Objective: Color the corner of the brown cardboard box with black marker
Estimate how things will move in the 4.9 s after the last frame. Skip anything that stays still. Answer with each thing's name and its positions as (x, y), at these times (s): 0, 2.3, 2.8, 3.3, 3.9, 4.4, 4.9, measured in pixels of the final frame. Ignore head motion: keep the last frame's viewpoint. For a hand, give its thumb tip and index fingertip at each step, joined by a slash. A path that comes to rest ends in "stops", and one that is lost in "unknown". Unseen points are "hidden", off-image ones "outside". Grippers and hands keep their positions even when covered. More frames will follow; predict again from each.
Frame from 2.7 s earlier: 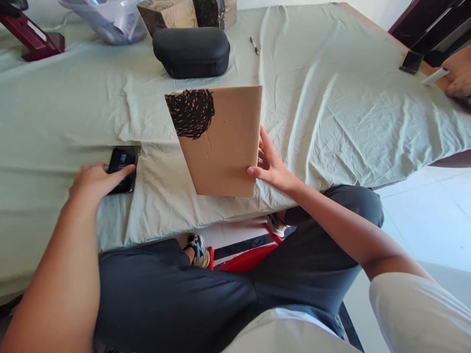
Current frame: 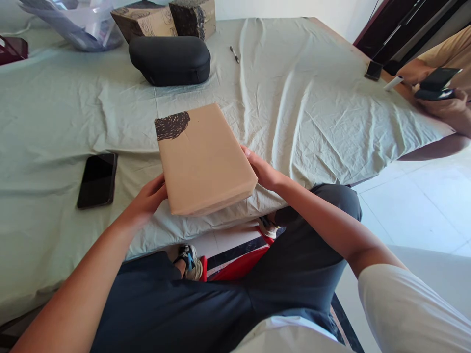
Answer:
brown cardboard box with black-colored corner: (204, 160) (185, 160) (179, 161) (178, 175) (172, 170) (174, 168) (197, 175)
black marker: hidden (247, 175) hidden hidden (230, 152) (239, 152) (269, 98)
left hand: (178, 183)/(185, 175) (170, 203)/(166, 171) (178, 218)/(137, 193) (151, 214)/(121, 153) (142, 194)/(118, 152) (146, 197)/(123, 148) (162, 207)/(137, 147)
right hand: (240, 148)/(222, 148) (230, 194)/(218, 140) (227, 202)/(216, 144) (227, 173)/(215, 151) (229, 155)/(226, 154) (237, 154)/(229, 150) (258, 72)/(225, 74)

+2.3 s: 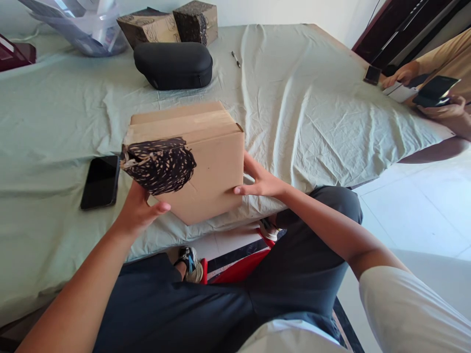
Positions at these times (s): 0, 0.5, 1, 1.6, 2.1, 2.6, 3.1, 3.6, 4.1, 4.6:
brown cardboard box with black-colored corner: (188, 162) (182, 162) (181, 177) (175, 172) (177, 169) (200, 176) (198, 179) (197, 179) (195, 177) hidden
black marker: (249, 176) hidden hidden (231, 154) (241, 155) (271, 102) (239, 160) (232, 181) (229, 186) (245, 160)
left hand: (173, 204)/(168, 173) (181, 219)/(141, 194) (154, 215)/(126, 155) (145, 195)/(122, 154) (149, 198)/(128, 150) (165, 208)/(142, 149) (176, 208)/(144, 148) (173, 206)/(147, 152) (172, 203)/(145, 154) unknown
right hand: (232, 196)/(221, 142) (228, 204)/(218, 147) (229, 175)/(217, 154) (231, 157)/(228, 156) (239, 157)/(231, 152) (261, 79)/(229, 79) (215, 162)/(202, 145) (207, 175)/(197, 170) (204, 188)/(192, 175) (244, 163)/(239, 155)

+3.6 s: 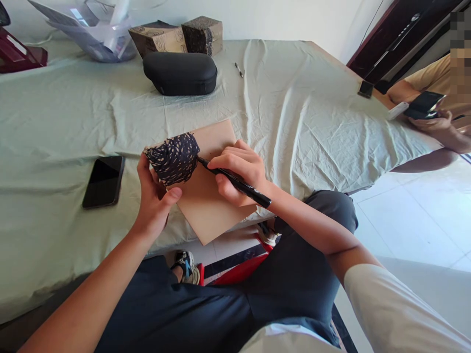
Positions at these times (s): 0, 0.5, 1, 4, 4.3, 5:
brown cardboard box with black-colored corner: (200, 180) (198, 179) hidden (185, 154) (188, 151) (189, 151)
black marker: (235, 182) (234, 186) (246, 164) stops
black smartphone: (104, 181) (104, 181) (104, 181) hidden (114, 172) (138, 183)
right hand: (212, 177)/(201, 171) (210, 188)/(198, 176) (245, 167)/(240, 159) (209, 195)/(218, 148) (209, 192)/(222, 145) (210, 192)/(221, 146)

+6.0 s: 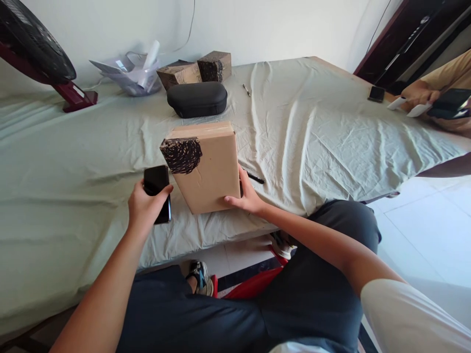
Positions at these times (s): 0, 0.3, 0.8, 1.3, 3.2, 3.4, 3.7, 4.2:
brown cardboard box with black-colored corner: (204, 166) (203, 166) (195, 162) (208, 166) (223, 179) (223, 181) (220, 184) (202, 172)
black smartphone: (158, 193) (152, 195) (146, 189) (147, 198) stops
left hand: (170, 187)/(153, 182) (173, 189)/(147, 188) (167, 186)/(138, 181) (182, 190)/(185, 188) (183, 212)/(192, 191) (189, 215)/(188, 184) (177, 207)/(180, 200) (178, 195)/(180, 201)
right hand: (222, 202)/(231, 159) (221, 202)/(231, 158) (220, 203)/(229, 159) (246, 171)/(223, 163) (264, 172)/(232, 178) unknown

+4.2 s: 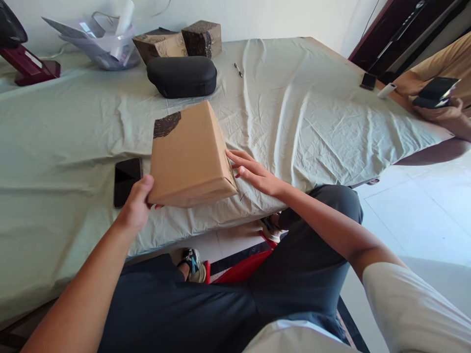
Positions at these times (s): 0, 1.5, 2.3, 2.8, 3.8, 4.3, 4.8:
brown cardboard box with black-colored corner: (190, 155) (195, 162) (182, 163) (182, 163) (187, 163) (202, 164) (207, 165)
black marker: hidden hidden (239, 159) (238, 157) (247, 155) (267, 116) (238, 168)
left hand: (163, 179)/(166, 187) (161, 207)/(166, 180) (164, 192)/(151, 165) (162, 189)/(153, 168) (166, 188)/(160, 167) (183, 186)/(173, 162) (193, 189)/(180, 166)
right hand: (237, 170)/(219, 152) (231, 186)/(220, 161) (234, 161)/(231, 154) (238, 157)/(233, 158) (246, 161)/(232, 140) (247, 101)/(237, 105) (215, 155)/(205, 152)

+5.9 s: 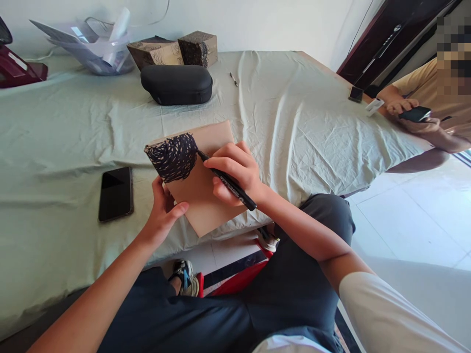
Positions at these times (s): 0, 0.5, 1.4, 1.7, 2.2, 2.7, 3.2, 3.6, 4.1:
brown cardboard box with black-colored corner: (200, 176) (200, 177) (177, 166) (166, 165) (165, 165) (166, 164) (169, 163) (175, 162) (177, 161)
black marker: (229, 181) (226, 186) (254, 141) (241, 171) (236, 172) (233, 168) stops
left hand: (187, 203)/(171, 179) (186, 203)/(171, 177) (166, 200)/(141, 174) (160, 203)/(136, 178) (160, 205)/(136, 179) (162, 205)/(139, 178) (163, 205)/(139, 177) (167, 201)/(146, 176) (162, 197)/(153, 174)
right hand: (209, 177)/(196, 166) (209, 180)/(197, 172) (252, 143)/(241, 129) (241, 168)/(236, 165) (238, 177)/(234, 171) (235, 171)/(229, 167) (217, 167)/(210, 159) (216, 162)/(209, 158) (210, 190)/(202, 159)

